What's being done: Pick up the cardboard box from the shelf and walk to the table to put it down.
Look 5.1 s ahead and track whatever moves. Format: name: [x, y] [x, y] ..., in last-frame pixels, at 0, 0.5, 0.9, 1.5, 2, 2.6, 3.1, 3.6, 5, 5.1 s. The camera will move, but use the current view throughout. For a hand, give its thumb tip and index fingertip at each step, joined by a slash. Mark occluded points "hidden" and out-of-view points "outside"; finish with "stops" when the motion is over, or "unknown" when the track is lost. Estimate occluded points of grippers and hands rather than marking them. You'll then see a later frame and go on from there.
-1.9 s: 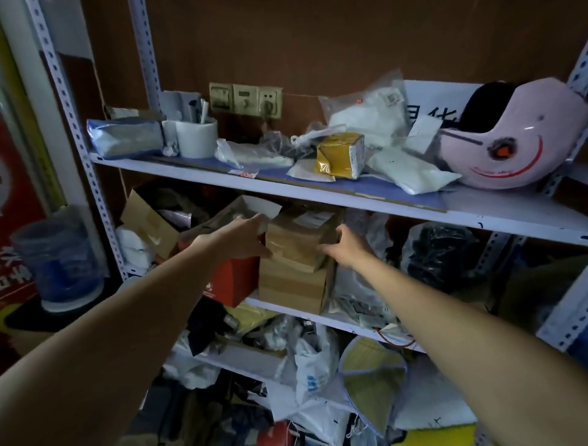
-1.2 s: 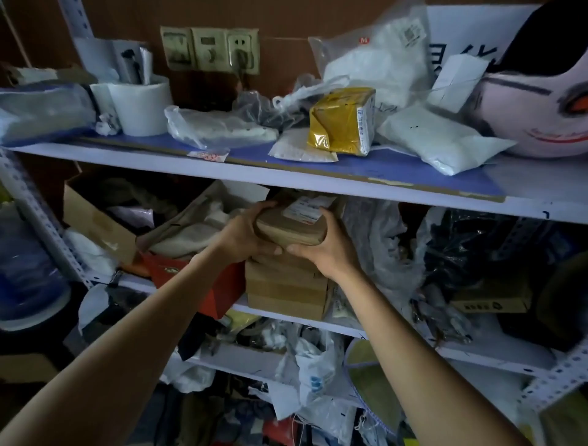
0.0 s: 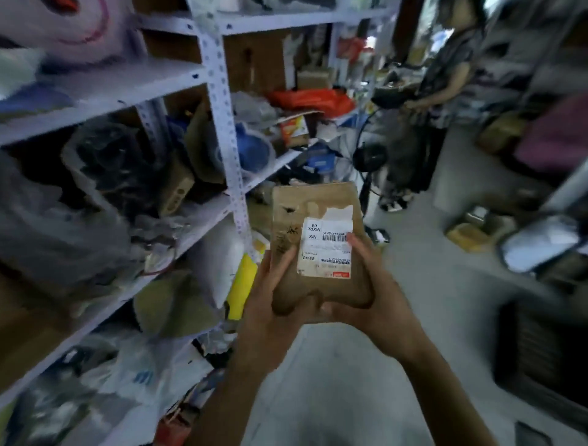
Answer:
taped cardboard box with shipping label: [320, 250] [500, 261] [548, 245] outside outside outside outside outside outside outside
left hand: [313, 294]/[295, 243] [487, 301]/[478, 255] [520, 265]/[535, 239] outside outside outside outside outside outside outside
right hand: [319, 309]/[346, 230] [501, 302]/[533, 258] [529, 278]/[572, 255] outside outside outside unknown

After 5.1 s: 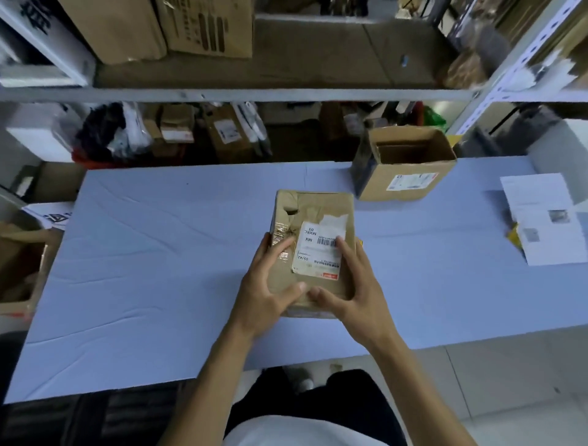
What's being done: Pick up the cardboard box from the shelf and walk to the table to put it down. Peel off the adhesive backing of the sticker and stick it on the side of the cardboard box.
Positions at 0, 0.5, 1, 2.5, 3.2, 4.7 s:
taped cardboard box with shipping label: [312, 252] [320, 248] [319, 287] [288, 266] stops
left hand: [303, 284]/[297, 238] [304, 267]/[302, 245] [302, 295]/[301, 278] [282, 297]/[247, 292] [359, 262]/[342, 240] [361, 245]/[359, 242]
right hand: [310, 288]/[335, 234] [325, 281]/[332, 237] [335, 309]/[328, 273] [322, 289]/[332, 254] [369, 255]/[375, 233] [361, 241]/[364, 244]

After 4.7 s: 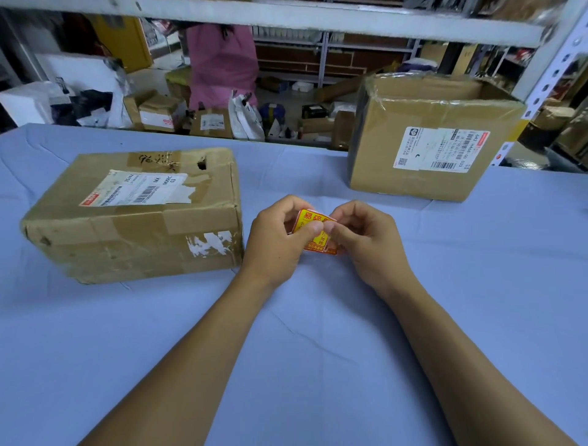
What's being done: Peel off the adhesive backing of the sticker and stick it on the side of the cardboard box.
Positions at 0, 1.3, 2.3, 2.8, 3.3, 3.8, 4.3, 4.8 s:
yellow and red fragile sticker: [313, 226] [328, 226] stops
left hand: [323, 223]/[318, 216] [321, 227]/[328, 222] [320, 227]/[327, 227] [318, 227]/[324, 226] [318, 225]/[325, 224] stops

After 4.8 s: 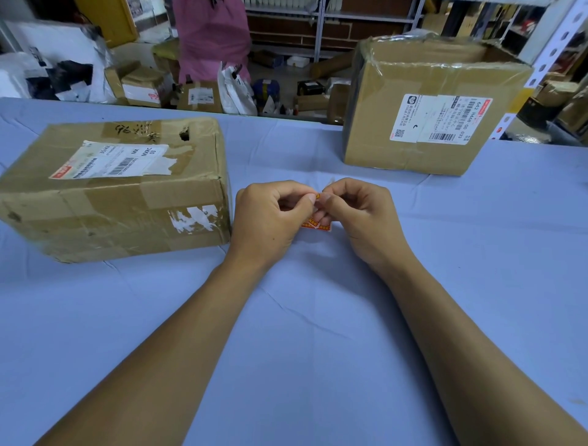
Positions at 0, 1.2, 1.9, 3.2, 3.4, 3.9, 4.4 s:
yellow and red fragile sticker: [318, 197] [318, 196] [311, 184] [311, 197] [314, 197] [317, 195] [308, 211]
left hand: [308, 194]/[319, 197] [313, 195]/[319, 198] [313, 189]/[316, 193] [293, 194]/[294, 194] [294, 193]/[295, 194] [298, 193]/[298, 194] [303, 192]/[297, 196]
right hand: [324, 197]/[318, 207] [324, 196]/[318, 207] [321, 193]/[315, 197] [351, 185]/[347, 193] [366, 185]/[358, 192] [337, 181]/[337, 176] [318, 203]/[321, 208]

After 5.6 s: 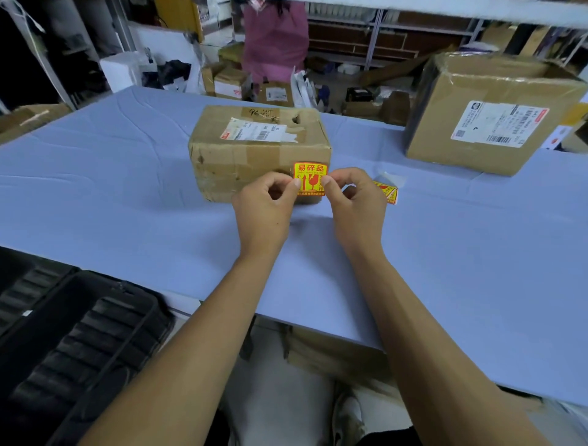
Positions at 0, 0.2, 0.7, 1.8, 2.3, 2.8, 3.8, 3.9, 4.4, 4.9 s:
left hand: [296, 179]/[297, 185] [296, 176]/[296, 185] [295, 177]/[294, 189] [293, 162]/[289, 190] [318, 169]/[277, 140] [296, 149]/[285, 135] [299, 185]/[279, 137] [298, 193]/[278, 138] [288, 155]/[279, 134] [293, 191]/[279, 137]
right hand: [324, 178]/[326, 182] [321, 176]/[323, 185] [320, 171]/[321, 185] [321, 167]/[329, 190] [318, 167]/[344, 139] [323, 160]/[325, 135] [313, 169]/[325, 135] [310, 180]/[325, 136] [320, 166]/[325, 136] [307, 184]/[326, 135]

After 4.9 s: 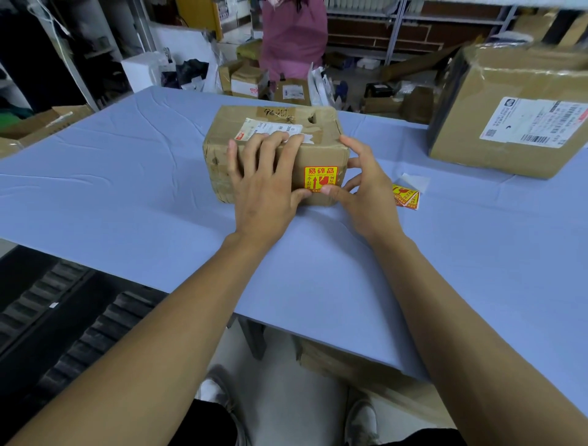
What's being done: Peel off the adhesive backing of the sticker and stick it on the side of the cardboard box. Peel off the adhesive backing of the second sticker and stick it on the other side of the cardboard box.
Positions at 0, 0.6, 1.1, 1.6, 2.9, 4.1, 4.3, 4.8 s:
white sticker backing paper: [414, 182] [414, 182] [414, 182] [414, 182] [423, 196] [418, 255] stops
left hand: [307, 194]/[294, 138] [296, 205]/[290, 144] [375, 248]/[379, 234] [410, 181]/[400, 171] [417, 210]/[422, 174] [420, 254]/[421, 252] [419, 253]/[414, 256] [414, 252]/[418, 252]
right hand: [322, 187]/[343, 136] [318, 193]/[343, 137] [413, 230]/[409, 230] [427, 186]/[430, 176] [443, 208]/[443, 207] [430, 257]/[426, 262] [426, 262]/[426, 258] [435, 263]/[424, 263]

